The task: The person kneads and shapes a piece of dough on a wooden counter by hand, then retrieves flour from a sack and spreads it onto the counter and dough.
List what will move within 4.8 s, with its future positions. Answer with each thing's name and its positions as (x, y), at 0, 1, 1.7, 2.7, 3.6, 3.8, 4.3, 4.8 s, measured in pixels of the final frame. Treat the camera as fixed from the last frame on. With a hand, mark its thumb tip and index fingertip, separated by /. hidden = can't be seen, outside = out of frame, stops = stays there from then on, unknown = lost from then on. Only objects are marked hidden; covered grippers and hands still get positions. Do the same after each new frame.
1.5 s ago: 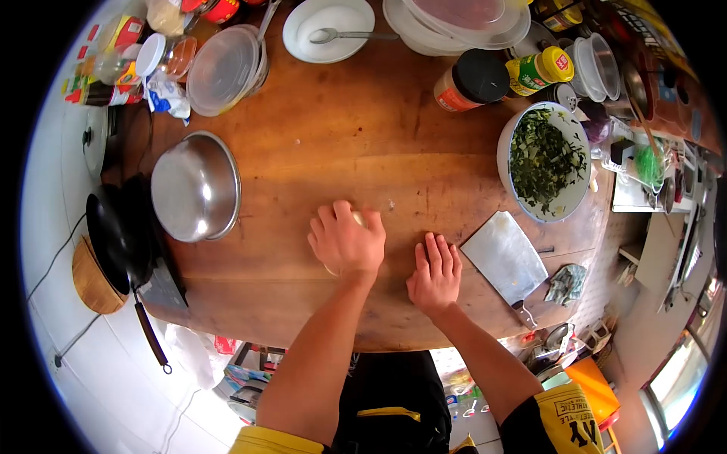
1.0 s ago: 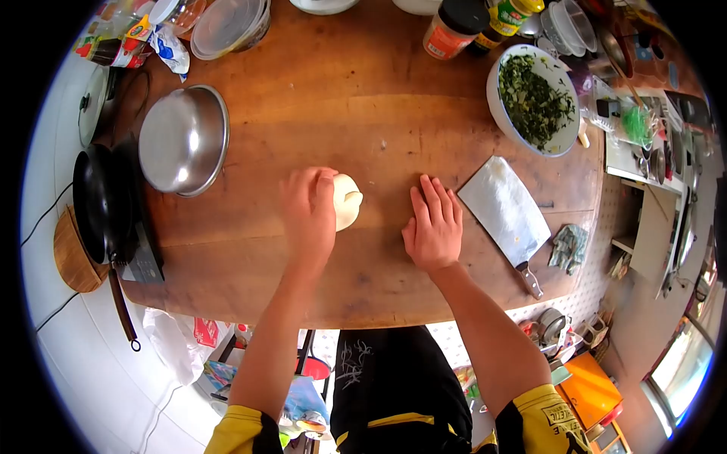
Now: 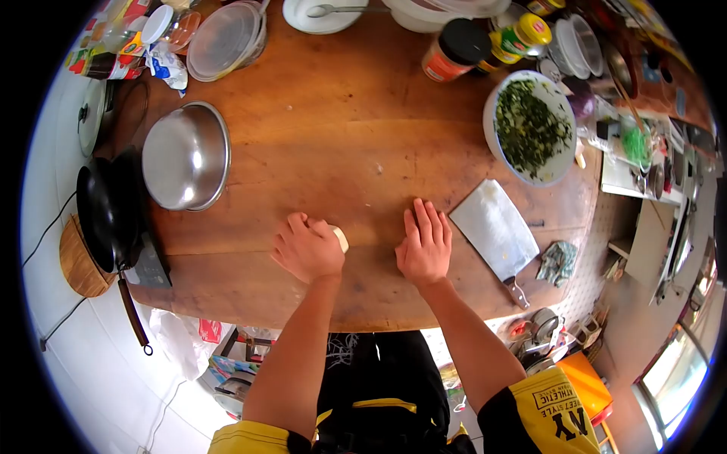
pale dough ball: (337, 239) (323, 244) (358, 219) (359, 241) (353, 219) (359, 245) (324, 257) (341, 229)
left hand: (310, 220)/(303, 218) (277, 225)/(293, 222) (331, 157)/(330, 167) (338, 228)/(342, 227) (326, 173)/(338, 179) (387, 183)/(373, 196) (298, 222)/(300, 228) (307, 177)/(302, 185)

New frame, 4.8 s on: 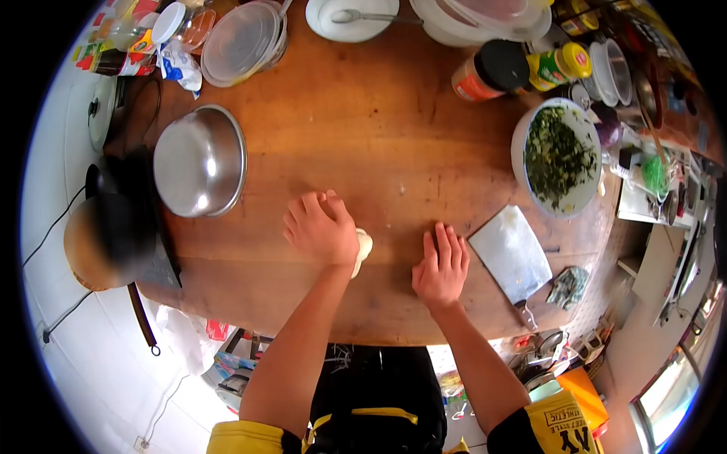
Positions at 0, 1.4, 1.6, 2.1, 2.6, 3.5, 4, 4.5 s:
pale dough ball: (359, 249) (364, 249) (365, 252) (362, 265) (347, 286) (339, 271) (366, 303) (357, 264)
left hand: (327, 194)/(321, 201) (328, 211)/(322, 212) (337, 191)/(327, 193) (363, 202)/(359, 210) (333, 236)/(331, 253) (316, 210)/(314, 219) (371, 307)/(358, 288) (356, 221)/(338, 230)

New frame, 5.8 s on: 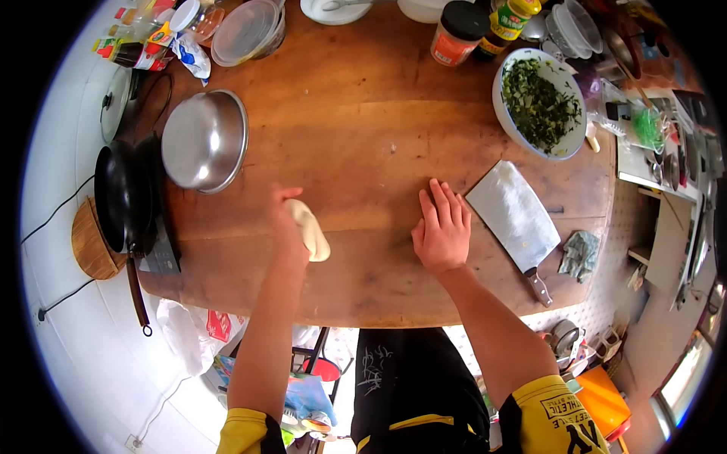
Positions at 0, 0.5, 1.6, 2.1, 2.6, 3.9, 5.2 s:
pale dough ball: (308, 230) (332, 190) (369, 204) (371, 218) (365, 215) (341, 210) (348, 217)
left hand: (276, 183)/(297, 189) (308, 143)/(314, 137) (382, 190)/(373, 198) (360, 186)/(360, 184) (356, 227)/(331, 219) (336, 231)/(319, 211) (351, 226)/(332, 216)
right hand: (425, 221)/(425, 193) (424, 221)/(425, 193) (422, 221)/(424, 194) (316, 442)/(297, 427) unknown

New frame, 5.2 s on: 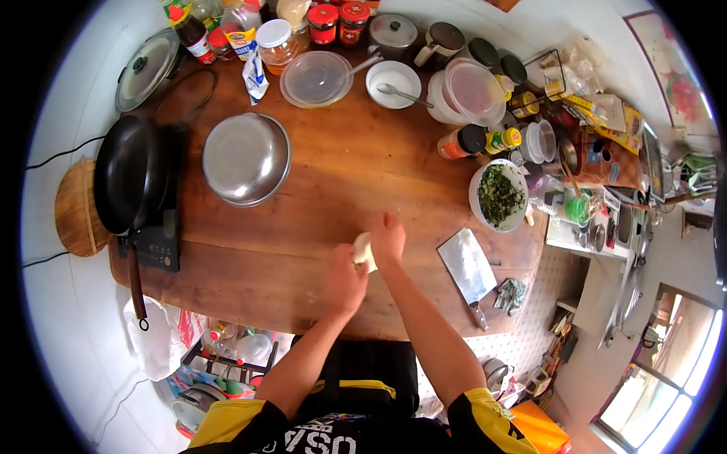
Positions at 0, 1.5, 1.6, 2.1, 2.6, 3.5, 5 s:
pale dough ball: (363, 252) (343, 251) (346, 247) (344, 243) (359, 251) (349, 246) (338, 257)
left hand: (366, 259)/(352, 250) (350, 259)/(341, 259) (349, 259)/(338, 255) (354, 275)/(335, 255) (357, 263)/(343, 251) (347, 263)/(336, 256) (342, 275)/(328, 266)
right hand: (380, 213)/(375, 218) (345, 194)/(348, 196) (349, 196)/(352, 198) (348, 196)/(352, 199) (377, 214)/(373, 223) (370, 221)/(371, 224) (331, 210)/(337, 220)

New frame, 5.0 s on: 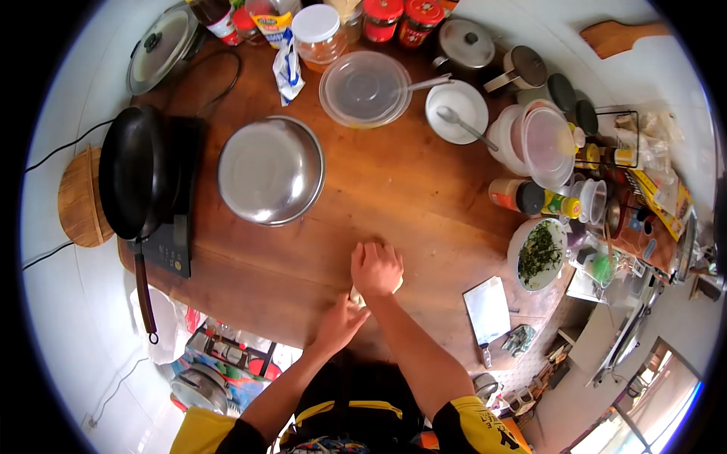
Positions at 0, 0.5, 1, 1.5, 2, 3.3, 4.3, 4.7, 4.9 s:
pale dough ball: (362, 294) (384, 287) (375, 273) (383, 280) (383, 280) (379, 288) (373, 292) (364, 285) (367, 283)
left hand: (364, 310)/(350, 297) (381, 301)/(373, 296) (387, 295)/(366, 280) (384, 297)/(377, 292) (392, 305)/(375, 292) (388, 303)/(370, 289) (372, 315)/(361, 297) (376, 303)/(361, 292) (369, 302)/(359, 298)
right hand: (363, 245)/(368, 256) (402, 247)/(404, 251) (397, 227)/(400, 232) (395, 239)/(397, 243) (391, 240)/(395, 244) (387, 243)/(393, 246) (383, 255)/(394, 258) (389, 246)/(388, 255) (391, 249)/(394, 255)

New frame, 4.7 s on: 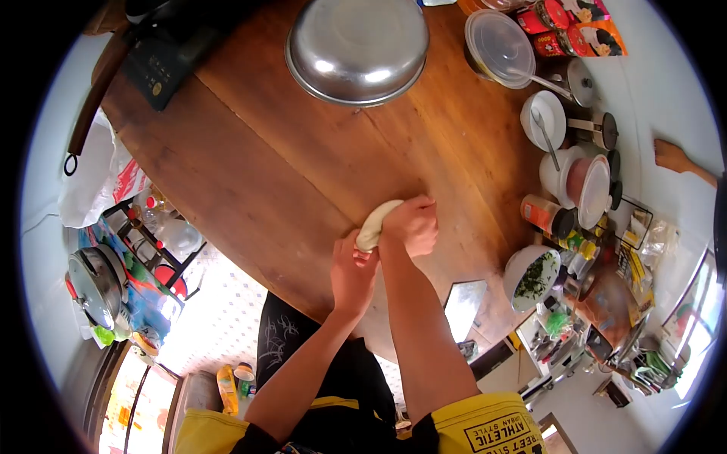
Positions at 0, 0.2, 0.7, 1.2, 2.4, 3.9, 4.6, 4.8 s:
left hand: (380, 251)/(366, 232) (377, 247)/(365, 237) (388, 259)/(376, 245) (374, 252)/(362, 243) (377, 249)/(362, 235) (380, 250)/(364, 242) (390, 249)/(371, 244) (383, 252)/(366, 250)
right hand: (429, 195)/(415, 205) (432, 199)/(419, 210) (405, 192)/(404, 205) (414, 178)/(410, 193) (405, 173)/(405, 182) (402, 185)/(404, 197) (398, 168)/(392, 189) (417, 182)/(408, 199)

